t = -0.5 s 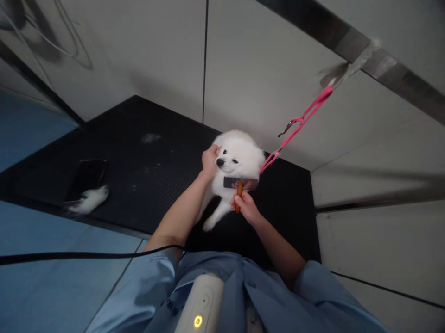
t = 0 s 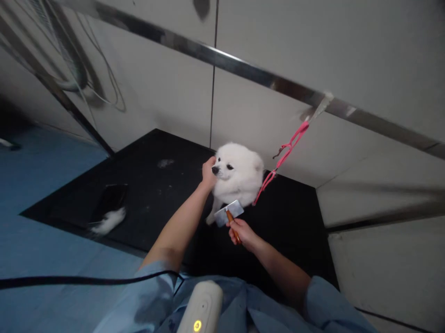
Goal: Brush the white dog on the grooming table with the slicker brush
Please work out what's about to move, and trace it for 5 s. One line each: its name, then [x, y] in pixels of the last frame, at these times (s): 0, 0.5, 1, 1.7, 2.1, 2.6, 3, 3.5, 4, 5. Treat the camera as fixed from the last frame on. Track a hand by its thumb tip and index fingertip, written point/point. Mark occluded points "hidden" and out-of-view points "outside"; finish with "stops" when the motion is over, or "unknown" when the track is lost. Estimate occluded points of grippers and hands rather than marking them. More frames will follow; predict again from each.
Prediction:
slicker brush with orange handle: [230, 217] [242, 182] [229, 213] [232, 198] [227, 206] [245, 179] [241, 189] [253, 162] [242, 169] [233, 212]
fluffy white dog: [239, 177] [239, 168] [246, 166] [245, 167] [244, 168] [246, 168] [246, 171] [244, 168] [242, 165] [247, 174]
right hand: [229, 209]/[229, 216] [237, 194]/[236, 197] [228, 208]/[229, 217] [233, 188]/[230, 197] [228, 197]/[228, 202] [240, 190]/[238, 192] [238, 193]/[238, 199] [253, 167]/[255, 167] [249, 165]/[250, 165] [229, 213]/[232, 217]

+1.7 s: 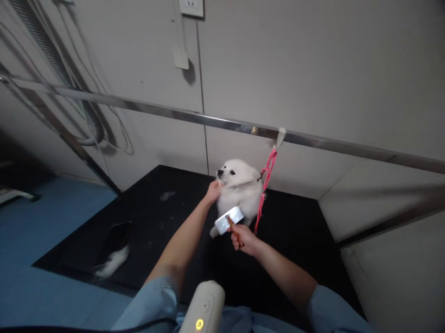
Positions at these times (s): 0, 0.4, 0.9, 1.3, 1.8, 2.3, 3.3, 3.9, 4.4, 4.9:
slicker brush with orange handle: [230, 222] [226, 231] [240, 201] [238, 212] [243, 185] [234, 194] [232, 236] [238, 197] [234, 233] [237, 195]
right hand: [230, 212]/[229, 221] [226, 221]/[226, 226] [237, 213]/[235, 215] [235, 216]/[236, 222] [243, 190]/[246, 189] [240, 189]/[240, 188] [228, 238]/[232, 242] [232, 215]/[233, 219] [234, 232]/[235, 233] [232, 211]/[232, 213]

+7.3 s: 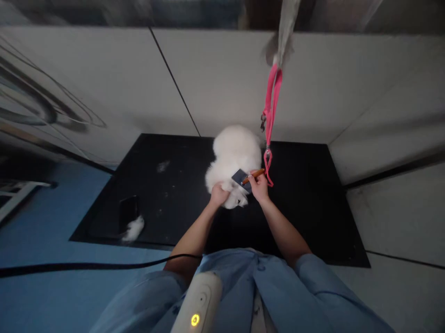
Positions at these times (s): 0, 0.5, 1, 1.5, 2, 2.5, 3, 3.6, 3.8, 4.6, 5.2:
slicker brush with orange handle: [245, 179] [263, 195] [244, 211] [242, 216] [236, 225] [235, 231] [244, 220] [235, 232] [248, 214] [246, 210] [244, 212]
fluffy white dog: [234, 162] [230, 178] [223, 192] stops
left hand: [232, 188]/[230, 189] [220, 215]/[218, 216] [210, 236]/[210, 234] [220, 232]/[218, 225] [222, 233]/[220, 222] [224, 235]/[222, 222] [225, 236]/[222, 228] [226, 239]/[223, 231] [226, 240]/[222, 231] [226, 240]/[220, 227] [226, 238]/[218, 224]
right hand: [249, 175]/[250, 174] [262, 196]/[263, 196] [246, 212]/[248, 210] [246, 214]/[247, 212] [242, 217]/[244, 214] [242, 220]/[244, 216] [247, 218]/[249, 215] [244, 220]/[245, 217] [248, 216]/[250, 213] [245, 215]/[247, 214] [244, 211]/[246, 207]

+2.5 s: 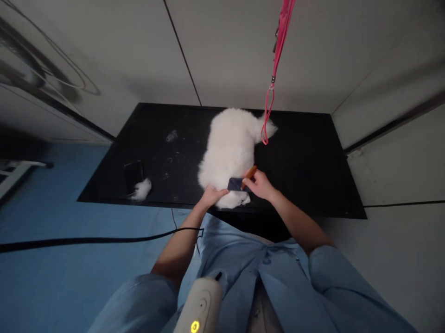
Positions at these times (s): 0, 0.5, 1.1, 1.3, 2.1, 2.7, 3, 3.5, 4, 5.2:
slicker brush with orange handle: [241, 182] [249, 173] [241, 184] [253, 166] [252, 162] [249, 165] [246, 170] [256, 165] [250, 173] [269, 174]
right hand: [248, 172]/[250, 170] [253, 171]/[254, 169] [249, 173]/[250, 171] [254, 167]/[255, 166] [251, 166]/[253, 166] [250, 162]/[251, 161] [248, 166]/[249, 164] [254, 164]/[255, 164] [250, 168]/[252, 169] [268, 171]/[267, 173]

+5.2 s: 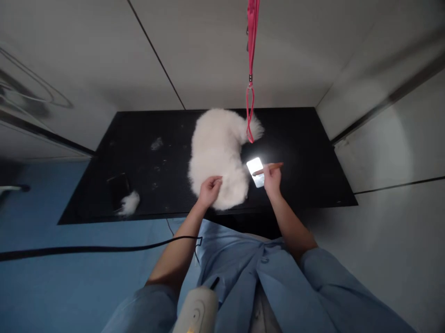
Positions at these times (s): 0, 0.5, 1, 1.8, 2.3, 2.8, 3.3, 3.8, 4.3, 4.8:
slicker brush with orange handle: [259, 172] [238, 194] [271, 184] [266, 183] [254, 173] [265, 162] [250, 178] [225, 178] [230, 173] [231, 177]
fluffy white dog: [217, 155] [216, 154] [223, 151] [222, 151] [223, 151] [208, 161] [210, 160] [201, 164] stops
left hand: [224, 179]/[223, 178] [223, 193]/[220, 194] [240, 189]/[240, 188] [237, 182]/[238, 181] [243, 183]/[242, 181] [203, 199]/[200, 195] [221, 186]/[220, 190] [200, 202]/[200, 208] [198, 206]/[199, 205] [194, 204]/[195, 207]
right hand: [258, 169]/[257, 171] [248, 181]/[249, 182] [271, 182]/[271, 182] [271, 177]/[271, 178] [259, 162]/[261, 162] [264, 156]/[267, 156] [247, 178]/[248, 176] [224, 185]/[226, 182] [230, 179]/[232, 176] [230, 177]/[233, 176]

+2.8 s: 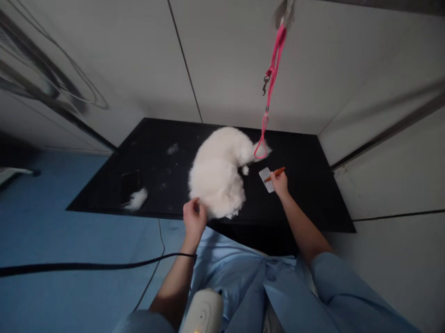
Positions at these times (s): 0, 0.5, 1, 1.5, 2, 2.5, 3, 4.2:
slicker brush with orange handle: [269, 179] [253, 191] [231, 187] [236, 183] [236, 187] [247, 192] [256, 201] [252, 136]
fluffy white dog: [218, 169] [220, 169] [211, 171] [211, 174] [210, 173] [214, 168] hidden [221, 151]
left hand: [208, 204]/[205, 200] [226, 195]/[224, 198] [204, 207]/[203, 212] [201, 211]/[202, 210] [198, 209]/[198, 212] [202, 198]/[210, 190] unknown
right hand: [269, 172]/[271, 173] [251, 190]/[252, 188] [229, 193]/[231, 191] [235, 189]/[237, 187] [235, 187]/[238, 187] [248, 187]/[248, 190] [261, 195]/[259, 197] [241, 140]/[239, 141]

